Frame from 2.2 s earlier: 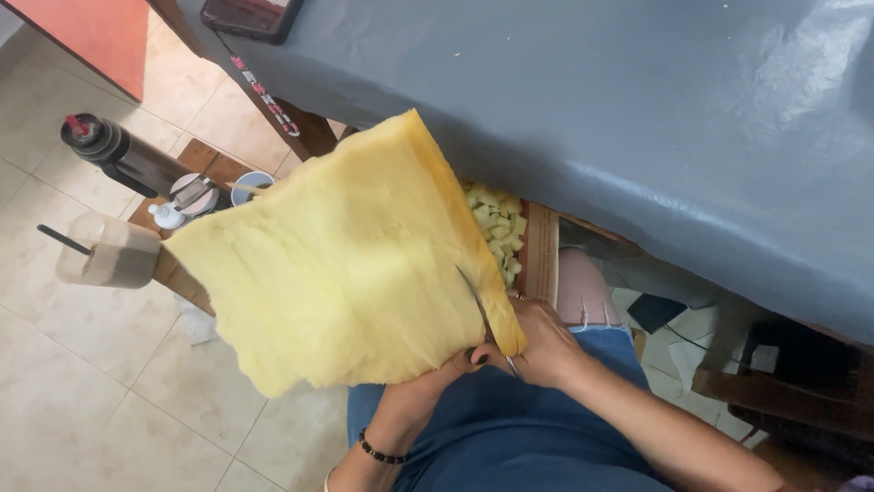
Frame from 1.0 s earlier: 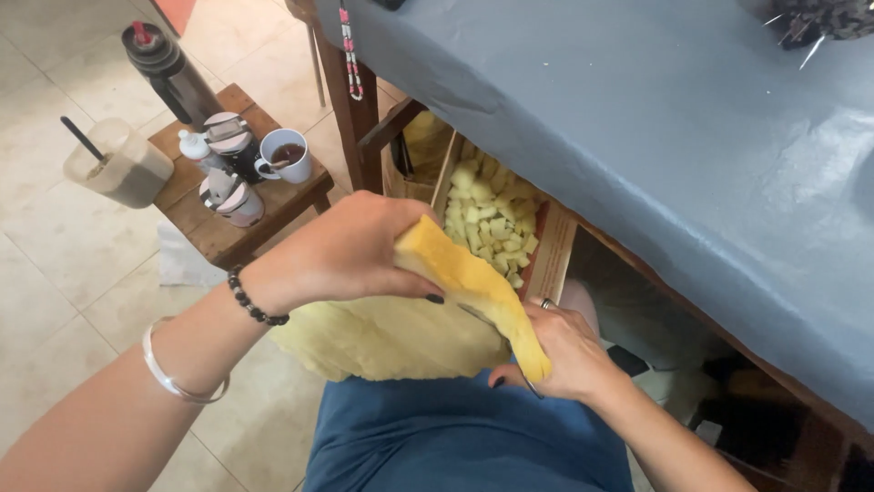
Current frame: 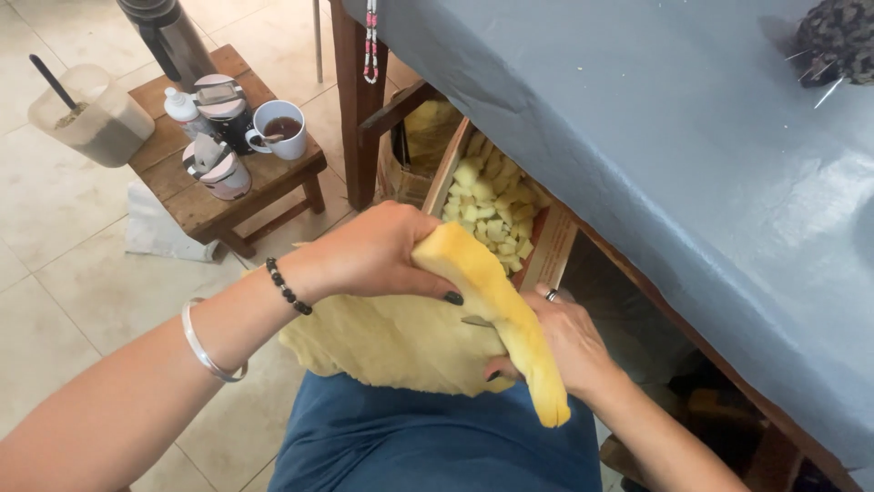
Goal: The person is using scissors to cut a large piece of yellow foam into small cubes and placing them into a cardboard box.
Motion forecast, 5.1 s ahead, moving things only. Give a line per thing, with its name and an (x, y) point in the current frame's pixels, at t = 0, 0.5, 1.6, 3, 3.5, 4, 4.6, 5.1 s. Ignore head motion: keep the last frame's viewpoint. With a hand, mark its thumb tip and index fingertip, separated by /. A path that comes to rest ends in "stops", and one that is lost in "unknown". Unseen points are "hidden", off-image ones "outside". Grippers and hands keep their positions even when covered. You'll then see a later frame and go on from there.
metal scissors: (485, 324) (496, 326) (492, 271) (589, 395) (599, 398) (564, 356) (505, 320) (494, 361)
large yellow foam sheet: (389, 335) (391, 332) (409, 329) (719, 60) (752, 93) (748, 190) stops
yellow foam strip: (505, 307) (514, 310) (564, 341) hidden outside (513, 187) (454, 233) (459, 221)
left hand: (463, 299)/(447, 270) (460, 289)/(449, 265) (492, 292)/(517, 208) unknown
right hand: (482, 380)/(512, 331) (485, 371)/(515, 337) (505, 342)/(534, 327) (571, 401)/(573, 405) (574, 418)/(580, 422) (521, 371)/(535, 323) (481, 339)/(499, 323) (476, 383)/(488, 373)

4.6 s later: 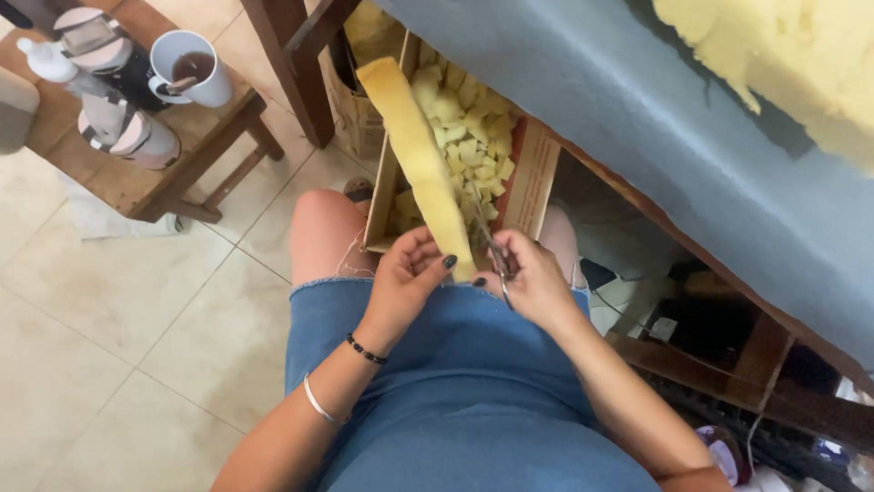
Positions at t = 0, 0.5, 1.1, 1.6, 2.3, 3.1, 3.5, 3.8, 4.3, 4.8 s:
metal scissors: (494, 254) (488, 299) (490, 288) (494, 306) (488, 283) (465, 235) (472, 255) (477, 268) (466, 237) (481, 275)
yellow foam strip: (421, 164) (423, 149) (420, 148) (439, 183) (449, 186) (460, 227) (462, 234) (462, 243) (473, 254) (454, 252)
left hand: (456, 258)/(447, 225) (462, 248)/(452, 217) (458, 244)/(437, 203) (455, 240)/(439, 215) (451, 231)/(426, 199) (457, 235)/(442, 214) (458, 238)/(442, 217) (440, 212)/(414, 181) (440, 223)/(428, 206) (444, 209)/(425, 189)
right hand: (470, 280)/(488, 257) (471, 328)/(483, 311) (474, 314)/(495, 319) (470, 321)/(488, 313) (468, 313)/(490, 319) (458, 293)/(479, 274) (470, 303)/(484, 312) (473, 309)/(480, 309) (470, 298)/(489, 299) (472, 299)/(491, 305)

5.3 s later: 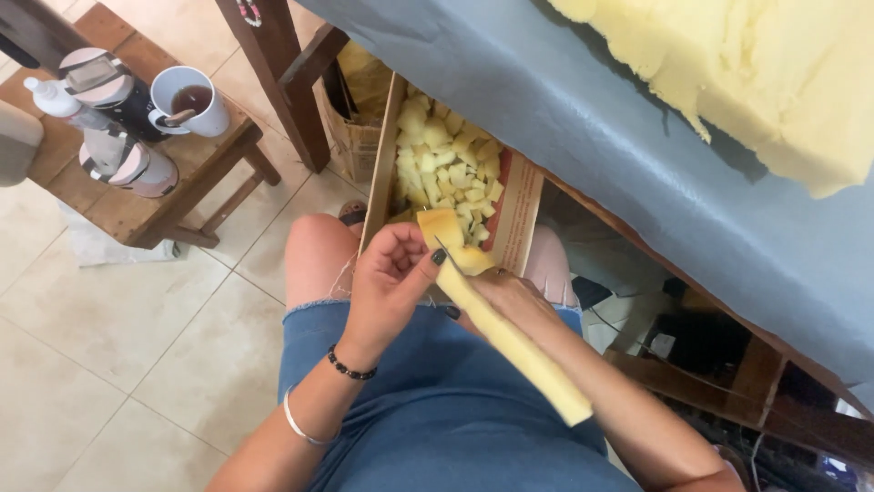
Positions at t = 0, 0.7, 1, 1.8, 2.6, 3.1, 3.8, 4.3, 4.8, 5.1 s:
metal scissors: (448, 257) (465, 281) (462, 276) (484, 297) (513, 247) (512, 296) (487, 281) (496, 283) (484, 285) (486, 279)
yellow foam strip: (475, 301) (445, 307) (444, 314) (437, 300) (442, 257) (433, 245) (436, 250) (439, 245) (452, 258) (438, 247)
left hand: (441, 255)/(429, 238) (446, 246)/(430, 226) (448, 253)/(427, 227) (453, 263)/(454, 253) (451, 281)/(446, 241) (441, 256)/(441, 229) (439, 270)/(446, 253) (434, 268)/(439, 242) (446, 272)/(456, 245) (439, 265)/(439, 233)
right hand: (461, 305)/(470, 308) (451, 310)/(467, 312) (446, 301)/(470, 316) (482, 361)/(486, 351) (462, 262)/(468, 251) (504, 315)/(500, 326) (475, 304)/(488, 327) (490, 312)/(498, 330) (472, 317)/(481, 321) (475, 308)/(485, 326)

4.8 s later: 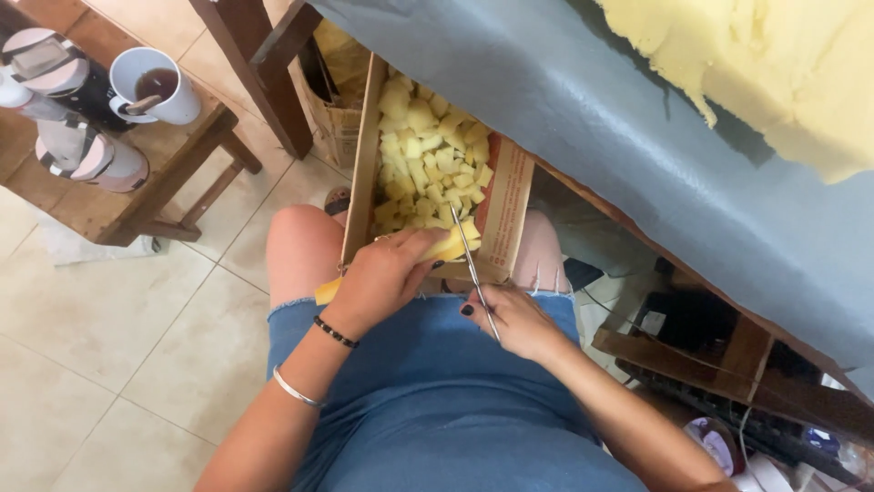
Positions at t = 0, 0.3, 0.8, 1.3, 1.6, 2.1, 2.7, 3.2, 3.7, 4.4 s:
metal scissors: (474, 273) (476, 267) (471, 278) (474, 271) (477, 294) (470, 277) (468, 282) (472, 273) (462, 282) (471, 297)
yellow foam strip: (440, 247) (425, 236) (443, 246) (437, 238) (445, 232) (439, 237) (456, 247) (433, 238) (445, 254) (441, 254)
left hand: (434, 262)/(444, 233) (427, 255)/(426, 221) (449, 263)/(450, 233) (412, 265)/(417, 234) (427, 250)/(433, 219) (424, 258)/(433, 230) (442, 264)/(448, 244) (415, 261)/(420, 233) (436, 272)/(449, 244) (441, 263)/(442, 233)
right hand: (462, 307)/(471, 310) (465, 298)/(476, 315) (459, 316)/(471, 315) (464, 299)/(476, 318) (473, 329)/(475, 327) (458, 307)/(469, 322) (459, 319)/(466, 320) (466, 302)/(475, 321) (456, 317)/(465, 323) (461, 330)/(463, 332)

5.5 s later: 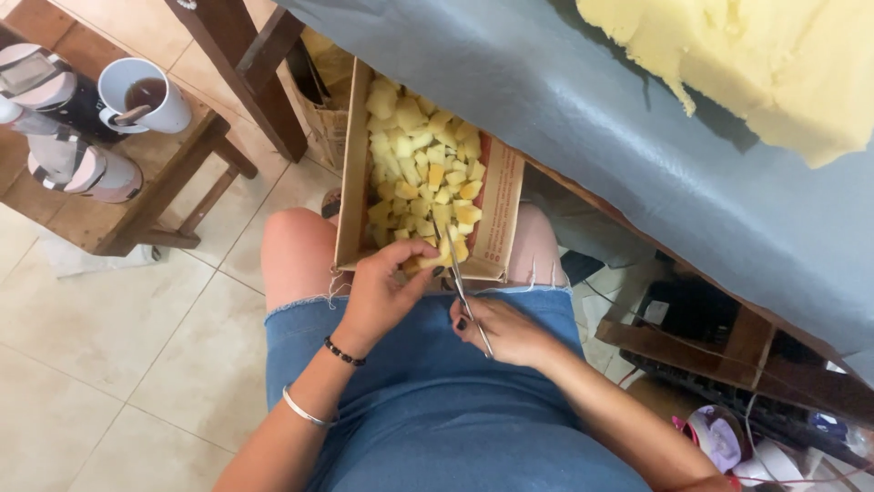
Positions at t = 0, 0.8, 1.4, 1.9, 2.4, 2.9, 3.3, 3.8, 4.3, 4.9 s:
metal scissors: (460, 290) (457, 299) (458, 276) (451, 281) (470, 284) (564, 334) (616, 357) (621, 406) (610, 419) (559, 387)
large yellow foam sheet: (740, 60) (740, 60) (740, 60) (740, 60) (740, 60) (740, 60) (740, 60) (764, 106) (738, 110) (794, 128)
yellow foam strip: (434, 256) (435, 251) (419, 241) (426, 246) (414, 215) hidden hidden hidden hidden hidden
left hand: (432, 268)/(434, 251) (424, 260)/(425, 242) (417, 258)/(413, 231) (429, 261)/(420, 240) (416, 230)/(410, 206) (851, 62)/(769, 144) outside/(779, 120) (639, 252)/(618, 294) (612, 337)/(605, 276) (531, 339)/(519, 311)
right hand: (453, 320)/(458, 329) (452, 334)/(457, 339) (454, 311)/(468, 327) (444, 314)/(459, 325) (467, 315)/(475, 334) (562, 367)/(540, 374) (605, 385)/(571, 393) (622, 451)/(582, 422) (601, 472)/(583, 429) (551, 450)/(545, 408)

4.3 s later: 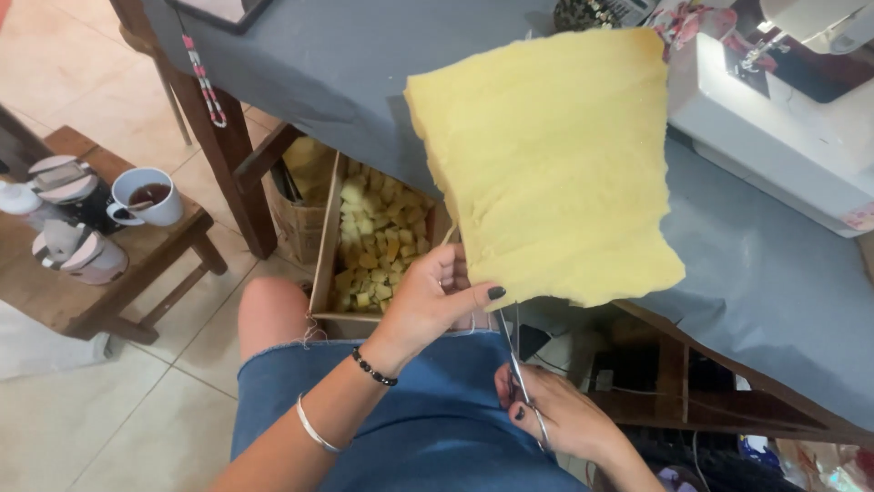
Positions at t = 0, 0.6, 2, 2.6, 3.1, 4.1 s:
metal scissors: (519, 376) (478, 350) (484, 334) (481, 326) (479, 304) (630, 255)
large yellow foam sheet: (553, 171) (580, 175) (582, 194) (564, 197) (543, 182) (288, 106)
left hand: (498, 292)/(493, 261) (454, 314)/(442, 290) (458, 319)/(423, 230) (445, 257)/(439, 230) (437, 257)/(430, 220) (357, 265)/(345, 216)
right hand: (511, 401)/(508, 401) (472, 381)/(476, 383) (463, 355)/(461, 367) (464, 350)/(475, 358) (468, 335)/(461, 343) (605, 321)/(616, 302)

